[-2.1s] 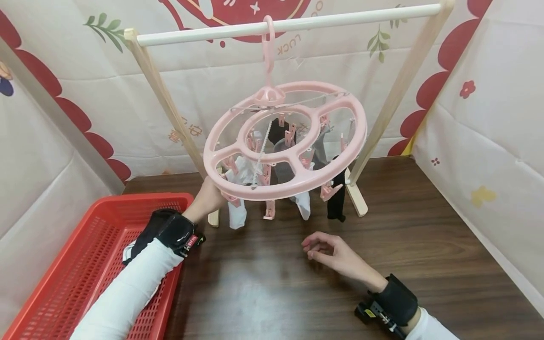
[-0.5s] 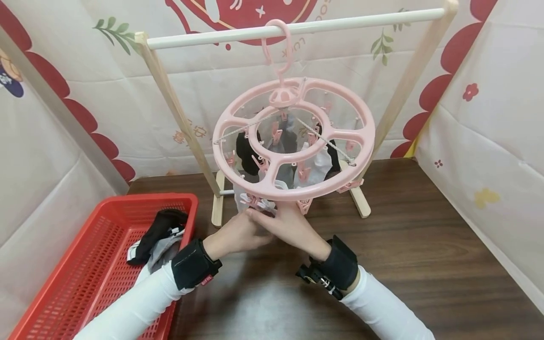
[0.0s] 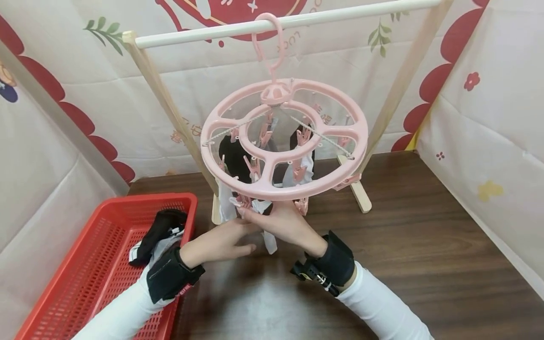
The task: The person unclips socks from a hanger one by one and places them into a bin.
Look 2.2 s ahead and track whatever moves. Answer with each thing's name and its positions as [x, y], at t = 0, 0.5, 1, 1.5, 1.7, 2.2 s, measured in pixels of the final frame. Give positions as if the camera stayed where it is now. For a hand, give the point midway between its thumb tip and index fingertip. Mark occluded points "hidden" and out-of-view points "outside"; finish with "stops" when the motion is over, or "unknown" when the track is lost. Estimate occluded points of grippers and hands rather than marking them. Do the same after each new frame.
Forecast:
white sock: [268, 234] [259, 233] [277, 232] [293, 243] [286, 233] hidden
left hand: [267, 238] [255, 232] [270, 223] [279, 240] [276, 234] unknown
right hand: [254, 191] [264, 198] [285, 199] [289, 202] [298, 198] unknown

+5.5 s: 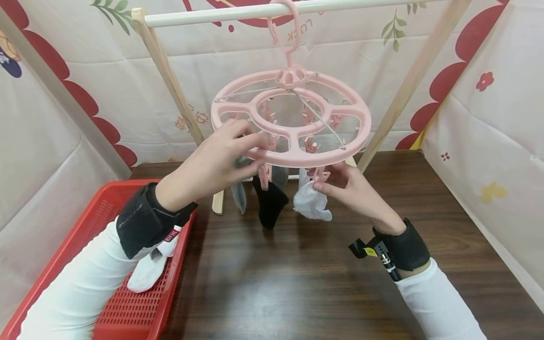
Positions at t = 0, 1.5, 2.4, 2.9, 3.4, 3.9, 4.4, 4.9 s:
white sock: [311, 201] [301, 205] [271, 222] [239, 224] [188, 213] [151, 212] [162, 223] [162, 223]
left hand: [273, 156] [308, 207] [277, 216] [244, 214] [198, 200] [161, 200] [181, 207] [229, 184]
right hand: [323, 177] [314, 178] [326, 172] [328, 174] [323, 196] [323, 203] [319, 205] [316, 220]

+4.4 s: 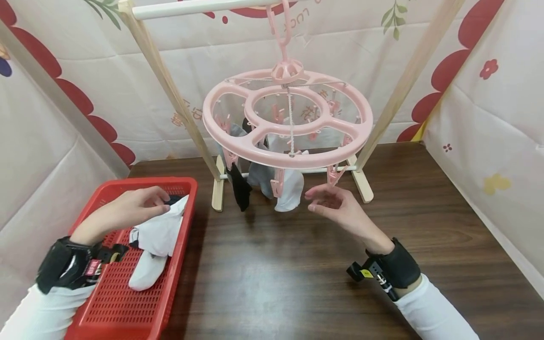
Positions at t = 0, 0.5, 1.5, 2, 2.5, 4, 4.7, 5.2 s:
white sock: [290, 189] [290, 189] [290, 189] [290, 189] [290, 189] [278, 221] [257, 238] [207, 226]
left hand: [179, 206] [227, 181] [245, 193] [258, 217] [279, 210] [292, 208] [269, 227] [221, 215]
right hand: [319, 201] [315, 216] [304, 166] [292, 152] [294, 158] [317, 149] [311, 182] [305, 213]

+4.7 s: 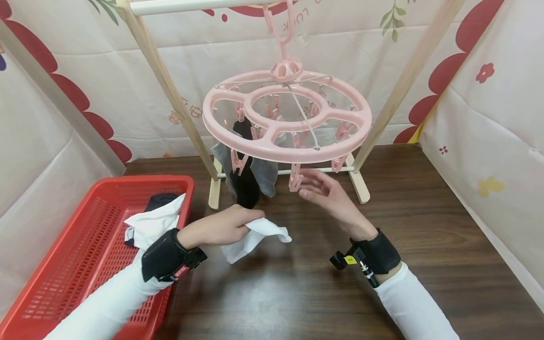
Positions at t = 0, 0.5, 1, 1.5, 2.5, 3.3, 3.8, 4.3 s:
white sock: [253, 237] [202, 225] [150, 209] [114, 217] [134, 246] stops
left hand: [266, 227] [217, 214] [167, 196] [138, 206] [164, 224] [170, 230] [174, 228] [194, 217]
right hand: [308, 182] [302, 212] [299, 220] [297, 222] [267, 197] [242, 152] [251, 161] [276, 164]

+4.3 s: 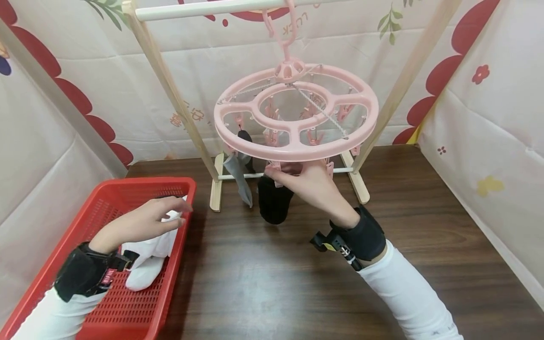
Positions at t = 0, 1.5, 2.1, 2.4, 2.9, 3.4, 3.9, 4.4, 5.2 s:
black sock: [275, 200] [297, 207] [288, 214] [286, 217] [260, 222] [238, 208] [207, 201] [176, 200] hidden
left hand: [197, 218] [302, 203] [294, 206] [289, 212] [266, 215] [243, 201] [214, 195] [181, 194] unknown
right hand: [277, 164] [307, 163] [311, 156] [315, 153] [322, 150] [327, 153] [337, 148] [345, 143] unknown

